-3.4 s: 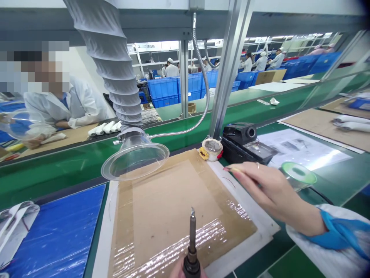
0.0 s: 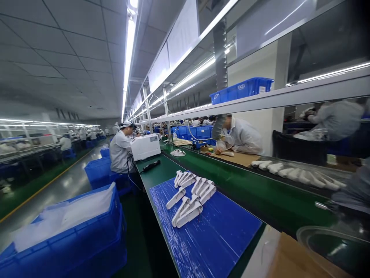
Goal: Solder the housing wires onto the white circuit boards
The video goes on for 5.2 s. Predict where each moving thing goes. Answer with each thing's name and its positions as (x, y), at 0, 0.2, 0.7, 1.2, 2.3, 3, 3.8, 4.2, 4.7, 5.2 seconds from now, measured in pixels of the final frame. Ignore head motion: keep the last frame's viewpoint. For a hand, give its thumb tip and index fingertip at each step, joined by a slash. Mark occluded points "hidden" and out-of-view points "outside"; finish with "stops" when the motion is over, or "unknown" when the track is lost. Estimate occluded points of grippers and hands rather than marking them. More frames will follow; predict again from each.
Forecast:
short piece of solder wire: hidden hidden hidden hidden (303, 242) outside outside outside outside outside

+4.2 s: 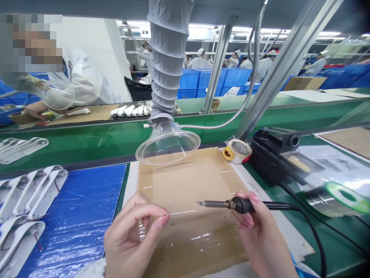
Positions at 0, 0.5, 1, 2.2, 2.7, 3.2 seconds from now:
black soldering iron: (242, 205) (240, 208) (239, 210) (232, 208) (225, 208) (226, 208)
right hand: (250, 192)/(236, 198) (246, 195)/(233, 201) (246, 196)/(233, 203) (238, 191)/(228, 201) (230, 193)/(225, 205) (230, 193)/(225, 206)

